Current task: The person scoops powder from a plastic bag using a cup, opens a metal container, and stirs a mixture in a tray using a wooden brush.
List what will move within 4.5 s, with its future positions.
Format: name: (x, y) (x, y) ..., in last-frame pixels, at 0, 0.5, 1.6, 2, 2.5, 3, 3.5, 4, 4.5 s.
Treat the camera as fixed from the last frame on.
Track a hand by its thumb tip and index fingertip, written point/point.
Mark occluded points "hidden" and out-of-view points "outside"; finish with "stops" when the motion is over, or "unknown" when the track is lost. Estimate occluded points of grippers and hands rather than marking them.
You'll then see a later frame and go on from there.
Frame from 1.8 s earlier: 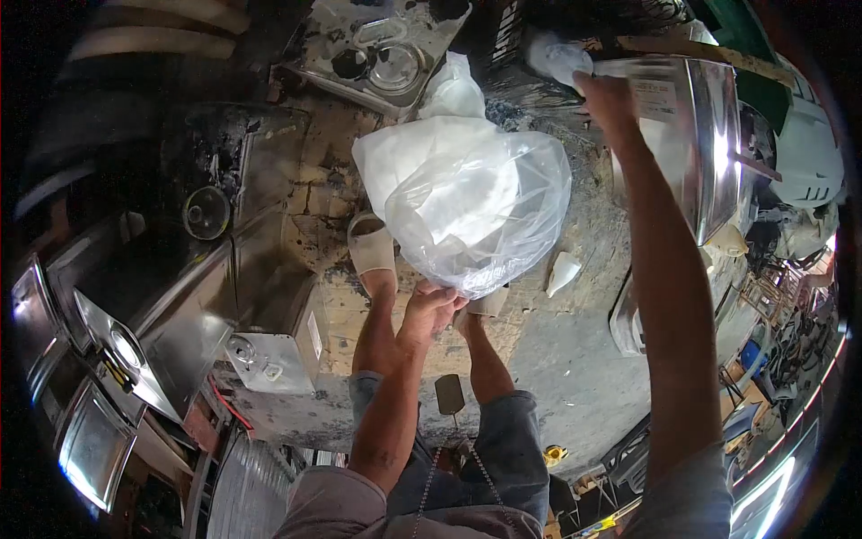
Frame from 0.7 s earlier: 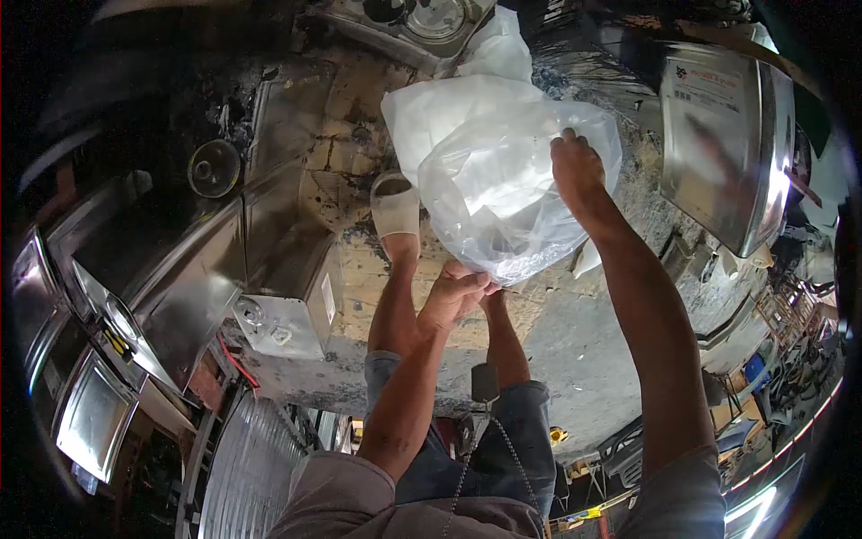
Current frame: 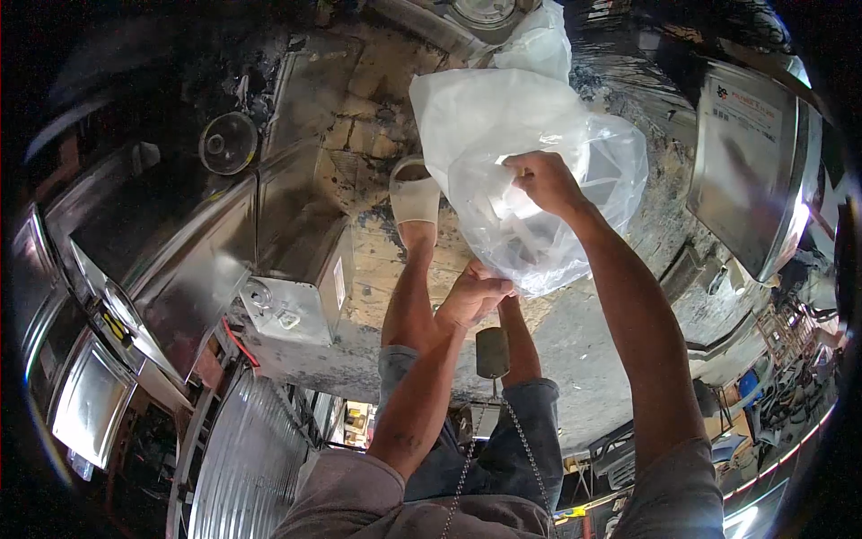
white plastic bag of powder: (528, 175) (542, 177) (555, 174) (561, 178) (543, 173) (535, 172) (525, 173) (530, 185) (542, 188)
cut-bottle scoop cup with yellow cap: (509, 186) (565, 191) (675, 113) (683, 47) (685, 93) (561, 148) (496, 179) (530, 189) (576, 199)
left hand: (508, 285)/(516, 256) (514, 288)/(525, 257) (523, 286)/(530, 239) (528, 288)/(531, 243) (512, 282)/(522, 248) (500, 258)/(495, 223) (478, 266)/(483, 233) (486, 277)/(490, 241) (491, 277)/(498, 243)
right hand: (521, 181)/(511, 166) (603, 200)/(601, 176) (683, 157)/(686, 140) (701, 54)/(696, 69) (709, 136)/(699, 141) (579, 155)/(576, 150) (502, 166)/(503, 163) (570, 194)/(565, 173) (610, 217)/(611, 194)

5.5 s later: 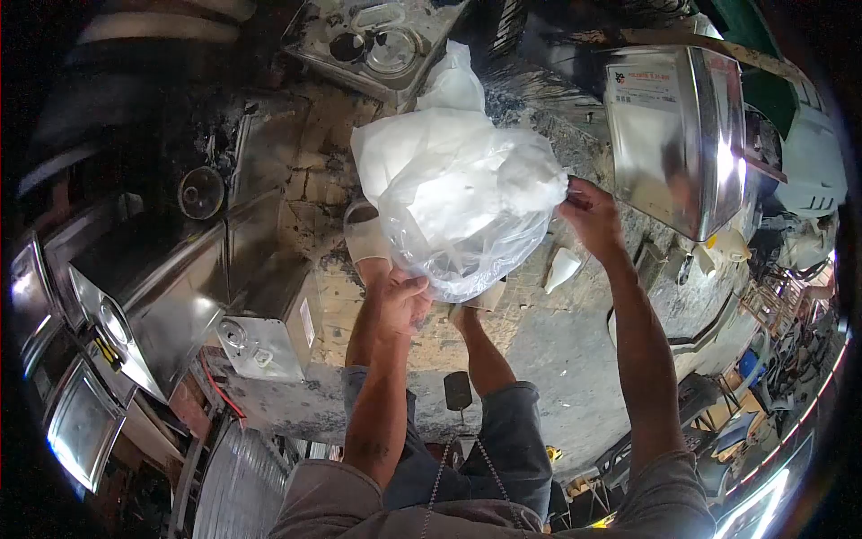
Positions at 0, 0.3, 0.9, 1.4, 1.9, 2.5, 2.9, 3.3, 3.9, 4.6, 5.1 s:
white plastic bag of powder: (458, 199) (457, 197) (456, 197) (458, 199) (443, 199) (432, 196) (439, 196) (446, 195) (451, 197) stops
cut-bottle scoop cup with yellow cap: (532, 181) (574, 110) (563, 47) (559, 54) (508, 180) (437, 213) (426, 212) (464, 206) (483, 208) (546, 150) (558, 40)
right hand: (560, 204)/(561, 183) (587, 151)/(587, 144) (584, 42)/(589, 61) (574, 56)/(580, 76) (537, 205)/(542, 196) (439, 199)/(439, 199) (445, 207)/(437, 197) (504, 201)/(493, 183) (522, 213)/(516, 192) (574, 180)/(571, 161) (581, 46)/(587, 57)

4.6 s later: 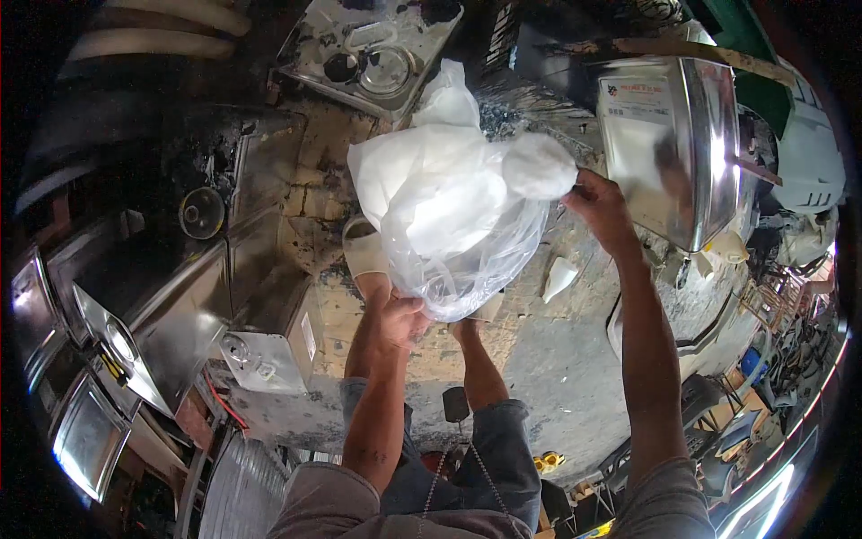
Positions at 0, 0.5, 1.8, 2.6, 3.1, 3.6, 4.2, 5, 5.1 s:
white plastic bag of powder: (451, 216) (452, 216) (407, 218) (416, 221) (437, 220) (436, 221) (439, 218) (447, 214) (447, 214)
cut-bottle scoop cup with yellow cap: (539, 167) (550, 55) hidden (446, 233) (471, 231) (478, 229) (488, 227) (567, 75) (558, 57)
left hand: (413, 302)/(426, 271) (415, 301)/(425, 271) (407, 307)/(415, 287) (402, 309)/(413, 281) (408, 307)/(425, 288) (407, 304)/(420, 276) (408, 304)/(424, 283) (409, 302)/(418, 297) (408, 303)/(417, 297)
right hand: (567, 196)/(564, 177) (573, 61)/(579, 71) (447, 197)/(457, 201) (480, 225)/(469, 210) (510, 230)/(503, 212) (517, 233)/(512, 212) (527, 234)/(522, 211) (589, 113)/(584, 111) (577, 80)/(577, 91)

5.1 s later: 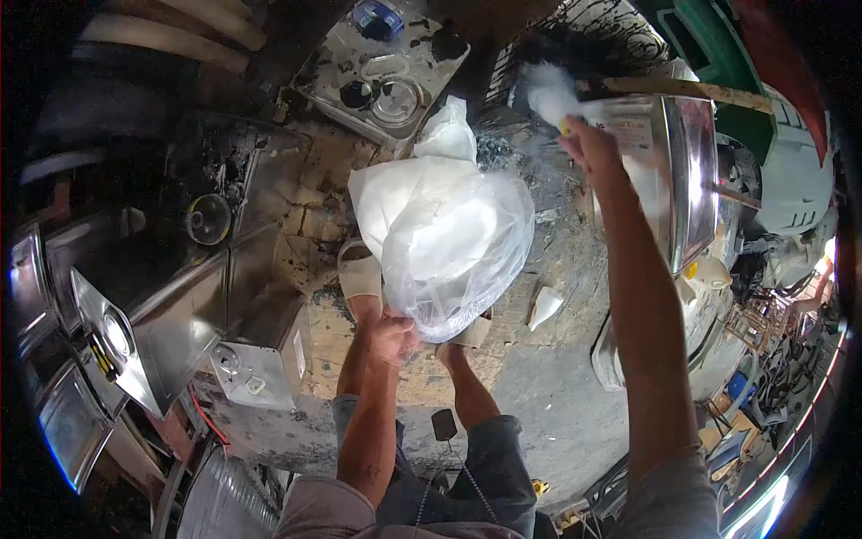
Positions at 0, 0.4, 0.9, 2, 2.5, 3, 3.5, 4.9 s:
cut-bottle scoop cup with yellow cap: (552, 97) (560, 92) (468, 229) (426, 248) (460, 243) (477, 240) (518, 203) (448, 231)
left hand: (406, 320)/(414, 315) (397, 330)/(413, 316) (398, 251)/(380, 244) (376, 237)/(370, 213) (385, 224)/(378, 203) (383, 222)/(377, 199) (380, 229)/(373, 205) (351, 275)/(365, 269)
right hand: (569, 118)/(568, 129) (577, 108)/(586, 114) (489, 237)/(489, 231) (457, 244)/(450, 228) (493, 252)/(491, 233) (513, 257)/(511, 238) (550, 232)/(551, 214) (465, 233)/(466, 222)

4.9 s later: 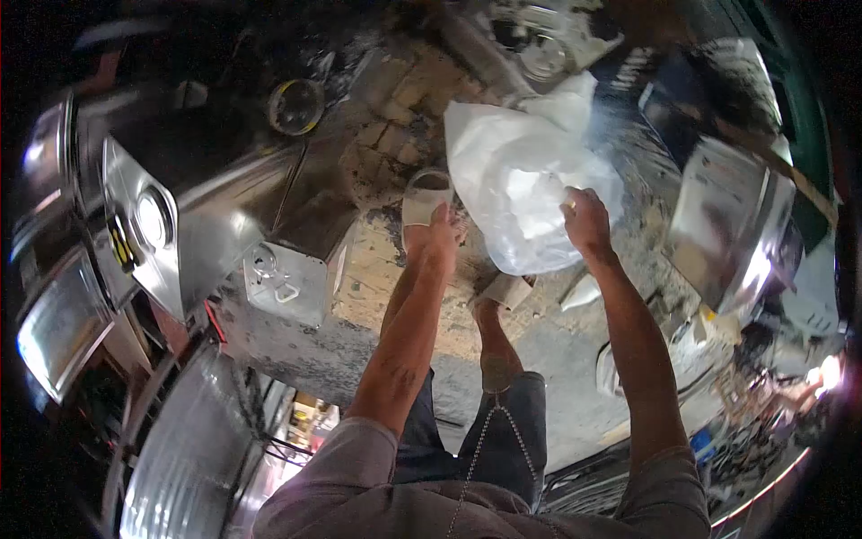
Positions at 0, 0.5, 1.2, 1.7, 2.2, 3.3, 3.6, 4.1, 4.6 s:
cut-bottle scoop cup with yellow cap: (551, 197) (542, 197) (529, 198) (555, 199) (574, 204) (667, 105) (660, 114) (656, 137) hidden
left hand: (436, 206)/(448, 204) (439, 171)/(460, 168) (434, 215)/(442, 209) (490, 265)/(482, 255) (485, 260)/(482, 251) (467, 252)/(464, 250) (447, 259)/(452, 258) (458, 243)/(458, 238) (523, 227)/(513, 205)
right hand: (567, 206)/(570, 195) (531, 181)/(532, 182) (539, 203)/(535, 188) (582, 222)/(582, 204) (600, 232)/(602, 214) (676, 120)/(680, 132) (667, 121)/(677, 129) (659, 171)/(657, 183) (598, 420)/(606, 407)

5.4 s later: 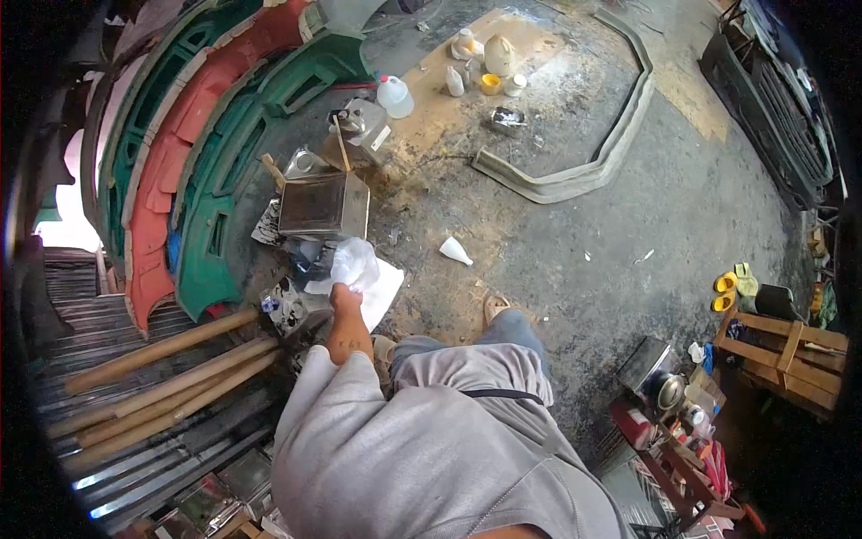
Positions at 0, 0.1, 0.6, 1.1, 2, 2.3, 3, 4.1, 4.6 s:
white plastic bag of powder: (364, 280) (371, 280) (445, 260) (467, 193) (417, 122) stops
left hand: (361, 294)/(349, 290) (371, 289)/(360, 287) (413, 258)/(419, 255) (423, 150)/(429, 148) (400, 126)/(401, 129) (428, 281)/(426, 288) (632, 382)/(645, 377) (444, 445)/(448, 442) (460, 435)/(465, 432)
right hand: (579, 461)/(577, 461) (576, 459)/(574, 459) (647, 411)/(645, 409) (645, 388)/(643, 385) (625, 184)/(625, 187) (631, 131)/(628, 131) (555, 127)/(548, 130) (612, 217)/(615, 210) (540, 180)/(533, 173)

